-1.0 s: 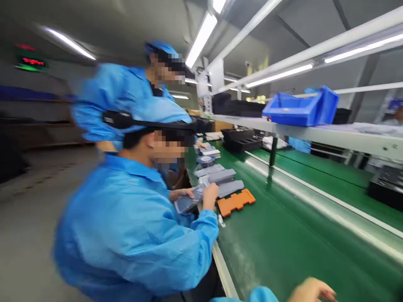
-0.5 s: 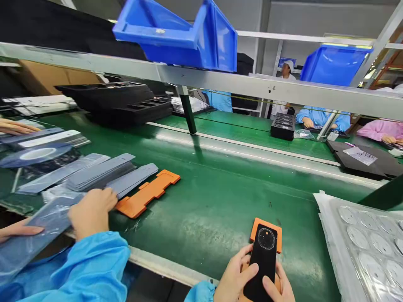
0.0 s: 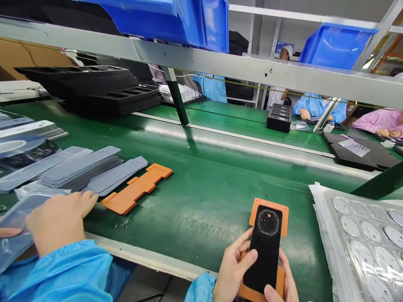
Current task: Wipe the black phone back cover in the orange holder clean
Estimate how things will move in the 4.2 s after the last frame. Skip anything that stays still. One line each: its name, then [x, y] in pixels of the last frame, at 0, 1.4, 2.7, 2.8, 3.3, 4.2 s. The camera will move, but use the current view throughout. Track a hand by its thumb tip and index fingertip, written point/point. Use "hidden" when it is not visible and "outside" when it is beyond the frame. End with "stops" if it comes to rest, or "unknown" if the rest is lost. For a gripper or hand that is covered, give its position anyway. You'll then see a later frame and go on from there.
orange holder with black phone back cover: [264, 250] [283, 185] [302, 186] [303, 186] [300, 188] [299, 189]
left hand: [258, 249]/[257, 227] [257, 197]/[260, 203] [258, 194]/[260, 202] [260, 194]/[261, 201] stops

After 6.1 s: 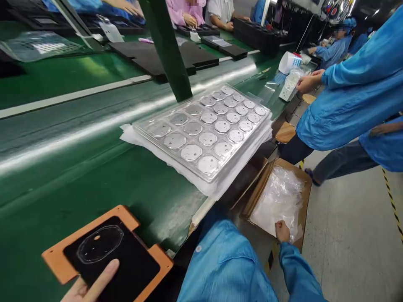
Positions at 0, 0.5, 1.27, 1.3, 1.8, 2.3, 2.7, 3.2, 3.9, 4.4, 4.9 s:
orange holder with black phone back cover: [182, 274] [223, 257] [255, 241] [254, 240] [254, 243] [249, 234] [250, 233] [247, 229] [247, 233] [247, 236] [246, 237]
white wiping cloth: [271, 213] [273, 217] [285, 231] [286, 231] [290, 236] [279, 220] [280, 225] [282, 225] [290, 235] [287, 231] [284, 231]
right hand: [272, 216]/[273, 222] [276, 212]/[277, 219] [263, 223]/[258, 217] [263, 222]/[259, 215] [265, 220]/[261, 220] [264, 213]/[259, 211] [267, 213]/[262, 209] [264, 216]/[258, 210] [263, 217]/[256, 214] [258, 210]/[251, 207] [251, 213]/[246, 212]

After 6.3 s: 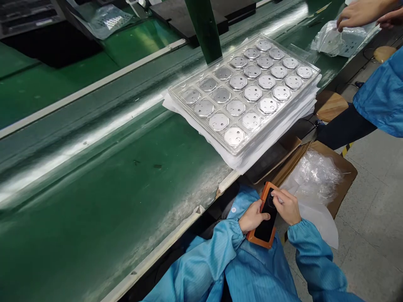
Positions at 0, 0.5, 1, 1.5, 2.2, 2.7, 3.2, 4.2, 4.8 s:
white wiping cloth: [312, 217] [313, 219] [317, 220] [320, 219] [321, 220] [322, 221] [320, 221] [319, 216] [323, 216]
right hand: [276, 196]/[270, 195] [272, 195]/[269, 197] [273, 194]/[272, 199] [273, 198]/[268, 201] [274, 194]/[274, 200] [273, 198]/[273, 203] [278, 195]/[278, 200] [319, 201]/[318, 199] [285, 195]/[281, 195]

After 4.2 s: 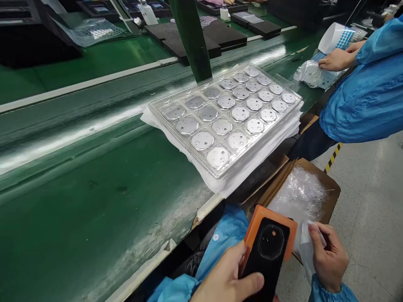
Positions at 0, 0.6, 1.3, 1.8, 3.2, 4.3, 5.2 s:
orange holder with black phone back cover: hidden [250, 258] [251, 249] [251, 246] [251, 249] [260, 263] [250, 250]
white wiping cloth: [309, 247] [313, 249] [314, 252] [313, 253] [304, 256] [298, 248] [285, 231]
right hand: [308, 229]/[307, 227] [272, 223]/[268, 224] [271, 225]/[267, 228] [271, 222]/[269, 227] [261, 236]/[258, 239] [293, 244]/[292, 245] [278, 218]/[275, 218]

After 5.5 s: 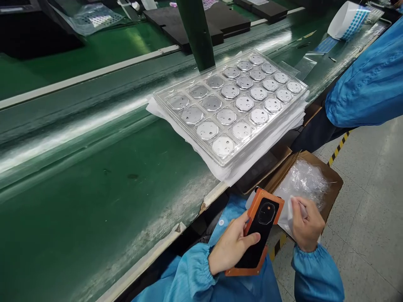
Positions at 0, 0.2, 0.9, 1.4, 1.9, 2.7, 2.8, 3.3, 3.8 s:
orange holder with black phone back cover: [255, 234] [256, 235] [253, 231] [249, 224] [260, 244] [260, 233] [261, 232] [257, 235] [255, 235]
white wiping cloth: [293, 218] [311, 233] [302, 225] [292, 228] [306, 222] [298, 228] [298, 226] [300, 226] [299, 231]
right hand: [287, 205]/[284, 203] [280, 209]/[277, 208] [278, 208]/[275, 206] [257, 235]/[248, 236] [307, 210]/[309, 208] [259, 208]/[253, 205] [260, 205]/[254, 203] [265, 201]/[260, 199] [262, 207]/[256, 206]

